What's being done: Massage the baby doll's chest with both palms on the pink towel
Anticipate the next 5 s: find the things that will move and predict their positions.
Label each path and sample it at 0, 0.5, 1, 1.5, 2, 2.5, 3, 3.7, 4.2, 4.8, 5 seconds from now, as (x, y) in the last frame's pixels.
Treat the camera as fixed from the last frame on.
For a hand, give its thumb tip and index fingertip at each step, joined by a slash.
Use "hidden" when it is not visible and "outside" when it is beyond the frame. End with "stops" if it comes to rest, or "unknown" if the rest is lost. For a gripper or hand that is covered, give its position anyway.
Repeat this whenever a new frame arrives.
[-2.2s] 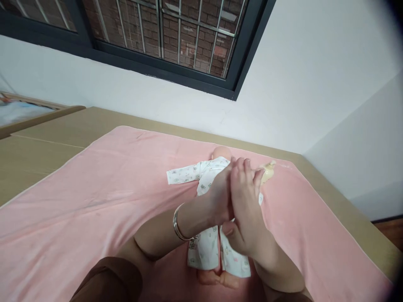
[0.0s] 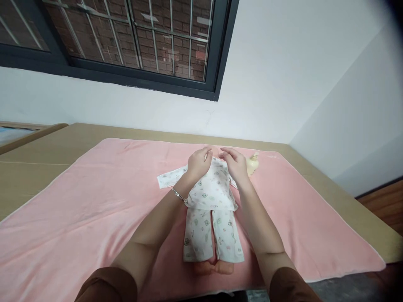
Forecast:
left hand: (210, 153)/(213, 151) (206, 160)/(209, 163) (202, 156)/(207, 161) (202, 155)/(206, 159) (207, 161)/(210, 161) (207, 163)/(209, 161) (206, 167)/(208, 163) (208, 167)/(209, 166) stops
right hand: (224, 155)/(218, 150) (209, 166)/(207, 160) (206, 167)/(211, 158) (206, 168)/(213, 159) (210, 165)/(212, 159) (208, 168)/(213, 164) (211, 168)/(213, 161) (213, 168)/(215, 163) (214, 168)/(214, 166) (214, 168)/(212, 166) (214, 168)/(215, 164)

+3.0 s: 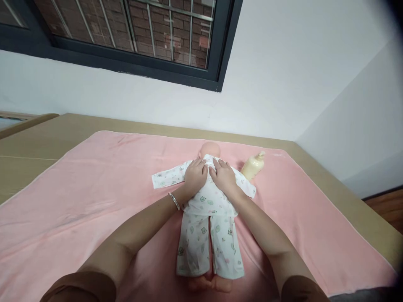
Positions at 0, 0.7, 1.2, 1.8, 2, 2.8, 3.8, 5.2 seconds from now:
right hand: (211, 168)/(213, 159) (213, 168)/(215, 162) (214, 167)/(214, 165) (213, 168)/(211, 164) (213, 168)/(215, 163) (213, 168)/(216, 158) (216, 168)/(213, 164) (214, 169)/(216, 168)

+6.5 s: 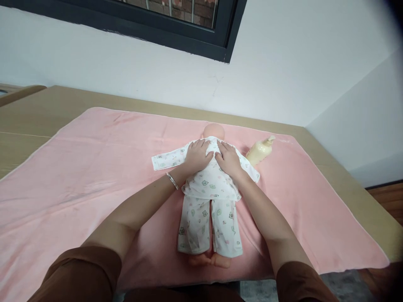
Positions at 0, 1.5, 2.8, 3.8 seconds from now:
right hand: (218, 152)/(217, 142) (219, 153)/(216, 146) (218, 151)/(221, 149) (220, 152)/(220, 149)

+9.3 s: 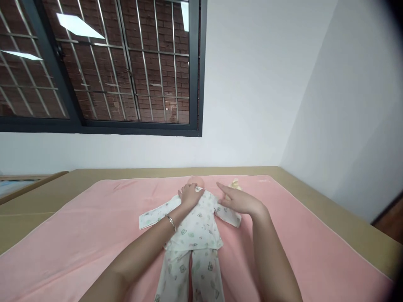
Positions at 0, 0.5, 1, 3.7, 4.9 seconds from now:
pale yellow pump bottle: (234, 190) (233, 201) (231, 198) (225, 193) (225, 193)
left hand: (204, 189)/(199, 186) (227, 178)/(235, 181) (212, 193)/(221, 199) (185, 210)/(202, 203) (185, 191)/(190, 195)
right hand: (221, 200)/(218, 183) (233, 189)/(228, 182) (233, 189)/(230, 185) (189, 224)/(183, 200) (192, 208)/(189, 199)

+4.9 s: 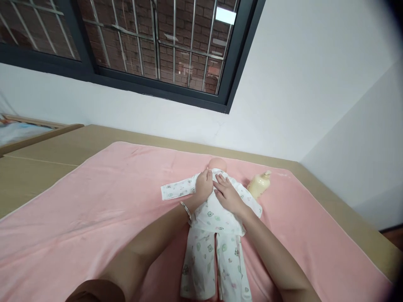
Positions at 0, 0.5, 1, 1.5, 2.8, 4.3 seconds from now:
left hand: (210, 171)/(214, 175) (209, 171)/(214, 176) (209, 172)/(213, 176) (213, 179)/(215, 177) stops
right hand: (216, 190)/(212, 180) (215, 192)/(211, 180) (216, 190)/(213, 180) (222, 182)/(222, 177) (223, 184)/(221, 180) (224, 185)/(222, 181)

